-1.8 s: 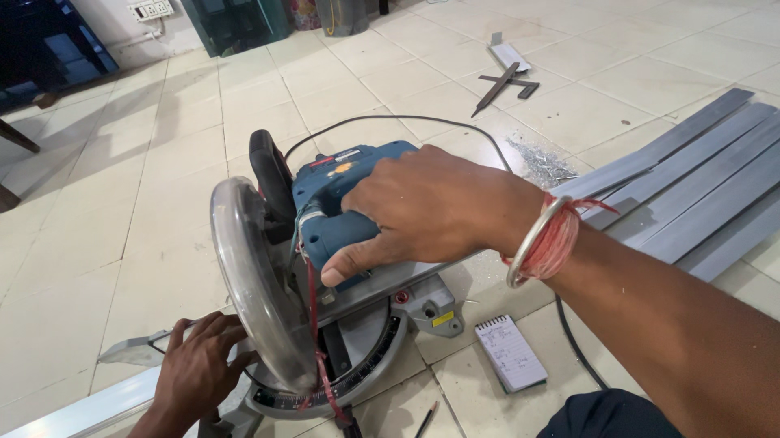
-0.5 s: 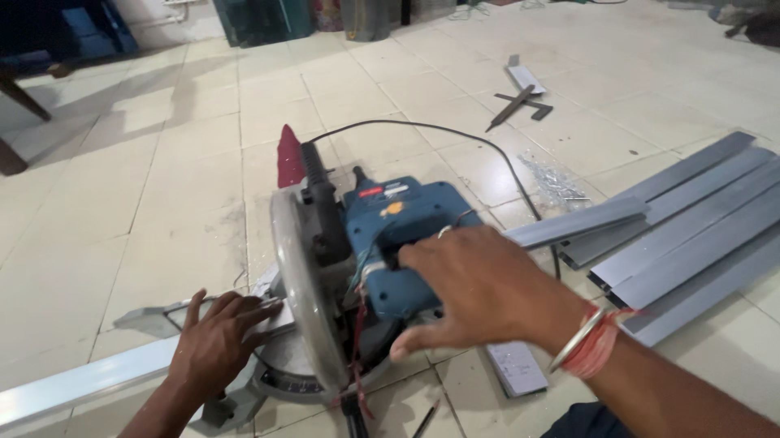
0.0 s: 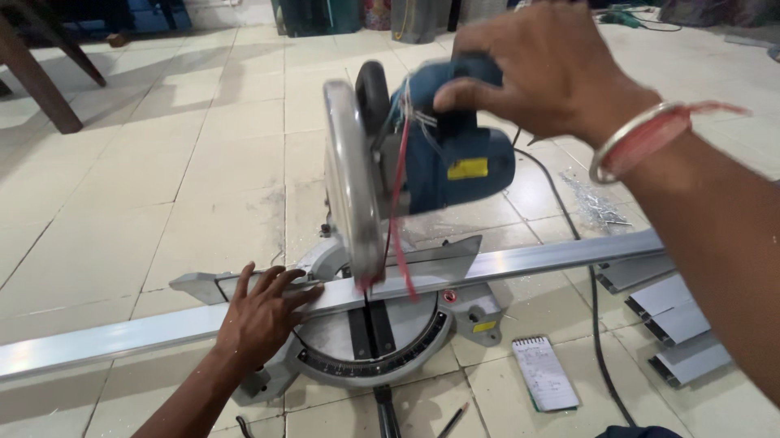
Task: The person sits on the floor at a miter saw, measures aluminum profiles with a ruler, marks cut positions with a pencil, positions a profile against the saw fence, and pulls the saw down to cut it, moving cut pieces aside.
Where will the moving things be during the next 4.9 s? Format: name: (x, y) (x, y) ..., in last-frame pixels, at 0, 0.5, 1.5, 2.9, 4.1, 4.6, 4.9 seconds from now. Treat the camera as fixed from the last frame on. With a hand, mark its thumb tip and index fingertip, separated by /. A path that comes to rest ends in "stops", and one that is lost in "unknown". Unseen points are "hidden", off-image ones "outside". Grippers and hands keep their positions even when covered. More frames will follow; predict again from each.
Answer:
blue and grey miter saw: (408, 158) (397, 116) stops
long aluminum profile: (171, 327) (163, 327) (146, 331) stops
short aluminum profile: (536, 257) (536, 257) (530, 272) (490, 308) (502, 303) (491, 313) (480, 317)
tape measure: hidden outside outside (349, 393) (311, 365) (249, 361) (266, 370)
left hand: (305, 314)/(321, 287) (301, 323)/(317, 292) outside/(294, 430) (376, 370)/(372, 400) (321, 367)/(325, 353) (264, 349)/(251, 377) (280, 363)/(263, 389)
right hand: (438, 110)/(480, 72) (479, 50)/(505, 57) (494, 296)/(486, 265) (426, 356)/(404, 318) (545, 289)/(538, 295) (601, 265)/(592, 271) (496, 298)/(488, 310)

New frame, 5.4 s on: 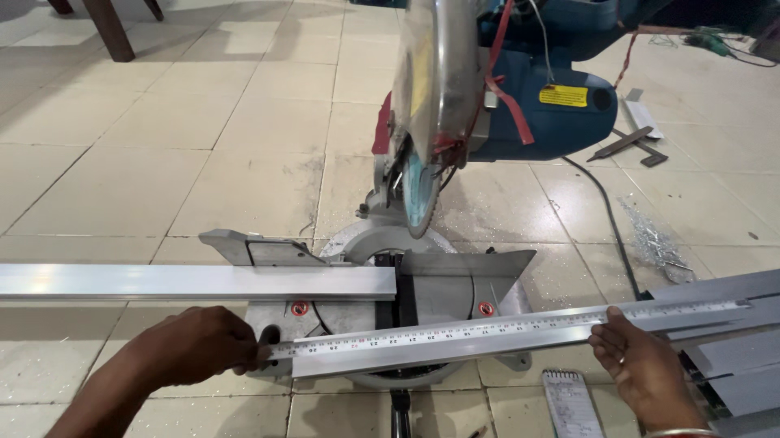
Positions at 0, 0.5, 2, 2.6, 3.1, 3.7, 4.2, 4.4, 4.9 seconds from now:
short aluminum profile: (524, 337) (531, 335) (515, 341) (502, 337) (494, 339) (494, 336) (501, 335) (514, 341) (546, 354)
tape measure: (256, 353) (285, 351) (260, 374) (289, 359) (300, 346) (301, 347) (304, 340) (308, 349) (291, 385)
left hand: (265, 349)/(230, 375) (293, 350)/(278, 367) (269, 378)/(252, 398) (288, 359)/(289, 363) (298, 348)/(303, 342) (293, 344)/(306, 341) (311, 341)/(299, 343) (320, 347)/(311, 348) (296, 388)/(289, 392)
right hand: (614, 314)/(607, 325) (598, 317)/(592, 328) (481, 378)/(481, 306) (481, 367)/(481, 313) (487, 363)/(492, 317) (487, 365)/(494, 321) (481, 366)/(479, 307) (482, 374)/(474, 305) (545, 390)/(527, 322)

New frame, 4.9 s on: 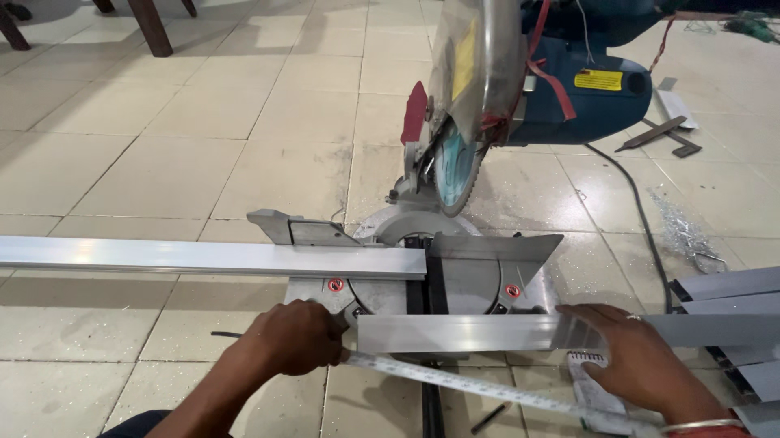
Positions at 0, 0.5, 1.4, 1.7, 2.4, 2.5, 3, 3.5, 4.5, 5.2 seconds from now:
short aluminum profile: (573, 332) (595, 246) (716, 230) (703, 235) (768, 198) outside hidden hidden hidden hidden
tape measure: (331, 352) (330, 379) (331, 370) (331, 370) (324, 369) (325, 370) (319, 376) (323, 374) (347, 364) (346, 354)
left hand: (337, 354)/(330, 357) (333, 388)/(322, 396) (333, 378)/(323, 387) (329, 378)/(322, 387) (329, 376)/(314, 384) (328, 377)/(311, 385) (311, 382)/(305, 390) (321, 368)/(313, 389) (338, 366)/(337, 373) (354, 358)/(338, 364)
right hand: (571, 366)/(554, 302) (642, 305)/(664, 266) (660, 265)/(684, 240) (654, 265)/(677, 241) (687, 285)/(708, 265) (694, 290)/(715, 271) (652, 318)/(671, 304) (669, 339)/(686, 325) (479, 403)/(473, 361) (458, 341)/(456, 329)

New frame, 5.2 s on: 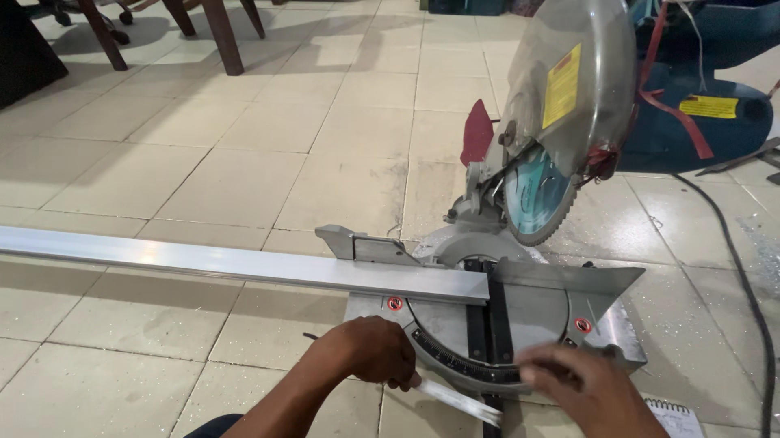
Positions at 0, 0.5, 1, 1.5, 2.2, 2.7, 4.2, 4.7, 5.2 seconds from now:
long aluminum profile: (262, 265) (255, 272) (363, 291) (416, 299) (409, 298) (456, 303) (451, 305) (450, 307) (429, 300)
tape measure: (407, 377) (396, 369) (399, 354) (467, 382) (434, 335) (444, 328) (444, 334) (447, 332) (482, 356)
dark pencil: hidden hidden hidden hidden hidden (627, 340) (587, 328) (570, 335) (548, 351)
left hand: (415, 383)/(399, 387) (394, 379)/(386, 374) (406, 354)/(394, 362) (476, 385)/(472, 382) (445, 332)/(436, 334) (456, 327)/(446, 329) (453, 332)/(444, 336) (461, 331)/(451, 335) (489, 351)/(477, 354)
right hand: (525, 376)/(521, 362) (482, 297)/(489, 301) (730, 328)/(736, 328) (507, 396)/(510, 386) (577, 431)/(579, 428) (605, 324)/(605, 315) (573, 322)/(573, 309) (552, 322)/(543, 309) (523, 349)/(523, 337)

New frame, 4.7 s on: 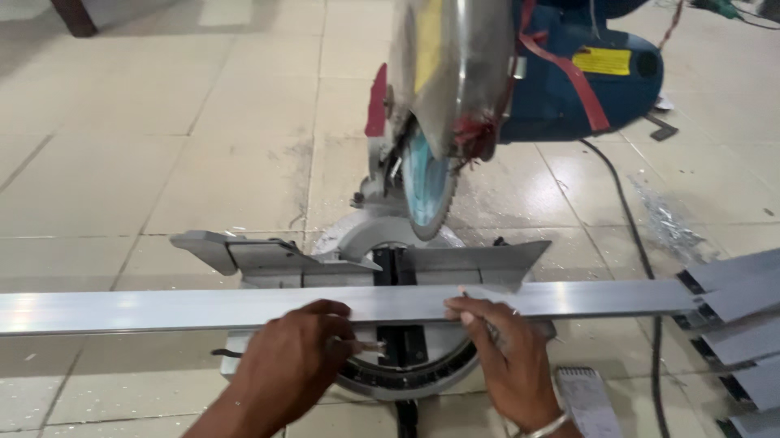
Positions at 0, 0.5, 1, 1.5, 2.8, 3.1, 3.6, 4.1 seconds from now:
long aluminum profile: (360, 305) (336, 300) stops
tape measure: (344, 347) (386, 368) (268, 322) (269, 321) (285, 312) (297, 325) (307, 325) (318, 320)
dark pencil: (483, 320) (463, 344) hidden hidden hidden (602, 327) (524, 315) (526, 314)
left hand: (358, 344)/(351, 347) (389, 366)/(378, 368) (279, 319)/(266, 321) (281, 321)/(263, 324) (296, 320)/(282, 316) (310, 330)/(296, 324) (319, 328)/(305, 320) (327, 323)/(309, 316)
right hand: (459, 317)/(451, 302) (430, 351)/(432, 335) (741, 301)/(740, 300) (701, 302)/(691, 299) (686, 331)/(687, 324) (575, 319)/(587, 297) (505, 326)/(507, 300) (503, 324)/(512, 299)

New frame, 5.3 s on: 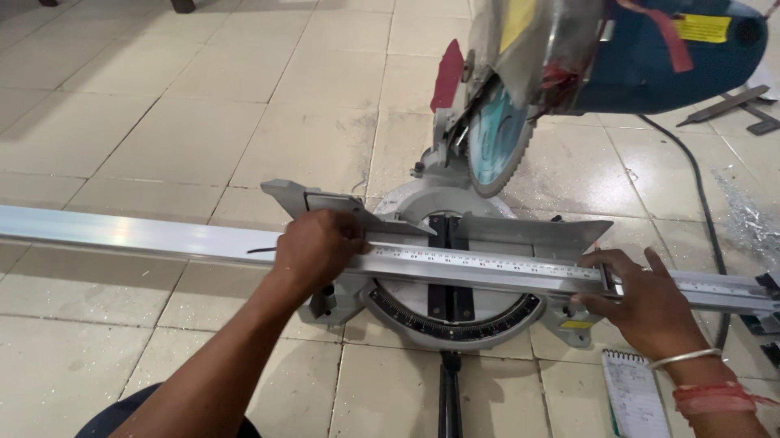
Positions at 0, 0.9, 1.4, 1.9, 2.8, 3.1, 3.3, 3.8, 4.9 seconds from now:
long aluminum profile: (390, 259) (410, 261) stops
dark pencil: (606, 277) (736, 278) (745, 275) (737, 273) (725, 263) (735, 269) (729, 265) (737, 248) (709, 266)
right hand: (575, 299)/(589, 265) (703, 264)/(706, 267) (723, 249)/(706, 266) (706, 250)/(691, 265) (702, 251)/(699, 249) (707, 251)/(708, 246) (708, 251)/(708, 243) (704, 257)/(697, 268) (688, 254)/(691, 257)

